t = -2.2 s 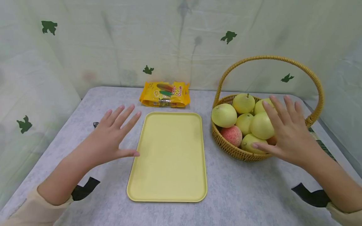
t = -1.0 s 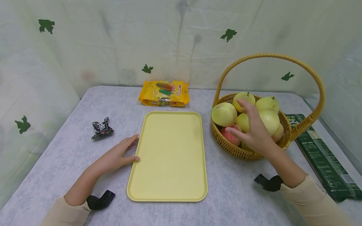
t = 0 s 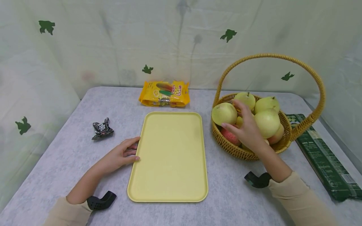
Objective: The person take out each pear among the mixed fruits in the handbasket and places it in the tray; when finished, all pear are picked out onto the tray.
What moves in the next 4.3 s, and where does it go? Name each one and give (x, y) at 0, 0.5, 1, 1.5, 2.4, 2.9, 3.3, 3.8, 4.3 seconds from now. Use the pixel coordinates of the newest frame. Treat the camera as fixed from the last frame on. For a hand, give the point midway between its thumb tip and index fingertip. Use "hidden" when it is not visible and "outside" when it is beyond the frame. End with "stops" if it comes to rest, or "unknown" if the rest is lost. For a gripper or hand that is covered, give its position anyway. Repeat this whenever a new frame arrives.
pale green pear: (225, 114) (225, 114) (224, 115) (220, 110) (169, 118) (166, 116) stops
right hand: (222, 112) (217, 113) (217, 113) (215, 109) (165, 114) (161, 113) (171, 113) (217, 119) (259, 115)

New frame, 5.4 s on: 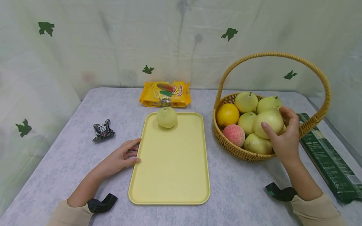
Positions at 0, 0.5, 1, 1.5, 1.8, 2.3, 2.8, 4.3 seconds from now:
pale green pear: (269, 124) (269, 124) (269, 124) (269, 124) (268, 124) (267, 124) (245, 124) (188, 119)
right hand: (267, 115) (266, 115) (266, 114) (266, 113) (264, 113) (265, 116) (239, 121) (181, 114)

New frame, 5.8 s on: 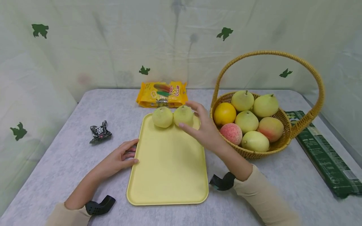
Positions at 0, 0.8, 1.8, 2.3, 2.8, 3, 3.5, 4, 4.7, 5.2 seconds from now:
pale green pear: (266, 105) (266, 105) (266, 105) (266, 105) (266, 105) (265, 106) (265, 106) (270, 105) (213, 112) (171, 134)
right hand: (179, 113) (261, 100) (264, 98) (264, 98) (263, 100) (261, 102) (261, 102) (265, 101) (208, 109) (164, 131)

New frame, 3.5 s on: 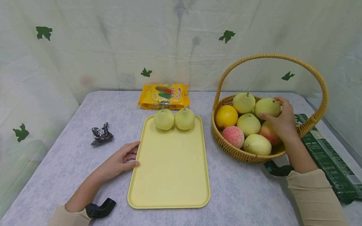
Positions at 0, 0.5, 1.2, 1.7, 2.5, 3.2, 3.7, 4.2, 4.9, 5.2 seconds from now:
pale green pear: (268, 109) (272, 108) (215, 115) (173, 136) (166, 137) stops
right hand: (263, 104) (267, 104) (210, 112) (166, 133) (163, 133) (228, 104) (241, 88) (241, 94) (238, 100) (236, 100)

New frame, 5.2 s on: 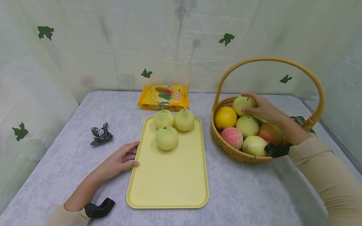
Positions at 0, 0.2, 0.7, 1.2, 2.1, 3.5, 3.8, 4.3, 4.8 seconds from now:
pale green pear: (244, 106) (244, 106) (246, 103) (239, 104) (187, 138) stops
right hand: (236, 102) (235, 101) (237, 98) (232, 99) (180, 132) (243, 116) (241, 118) (239, 121) (236, 124)

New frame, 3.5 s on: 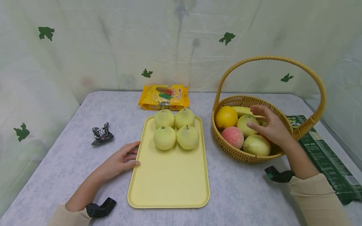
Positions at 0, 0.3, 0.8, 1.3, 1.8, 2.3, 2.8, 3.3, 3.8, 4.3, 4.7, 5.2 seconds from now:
pale green pear: (248, 126) (248, 126) (248, 126) (247, 126) (253, 112) (208, 142) (176, 165) (164, 163) stops
right hand: (244, 115) (242, 117) (239, 120) (237, 123) (245, 109) (201, 140) (167, 164) (155, 160) (192, 151) (243, 142) (247, 141) (246, 142)

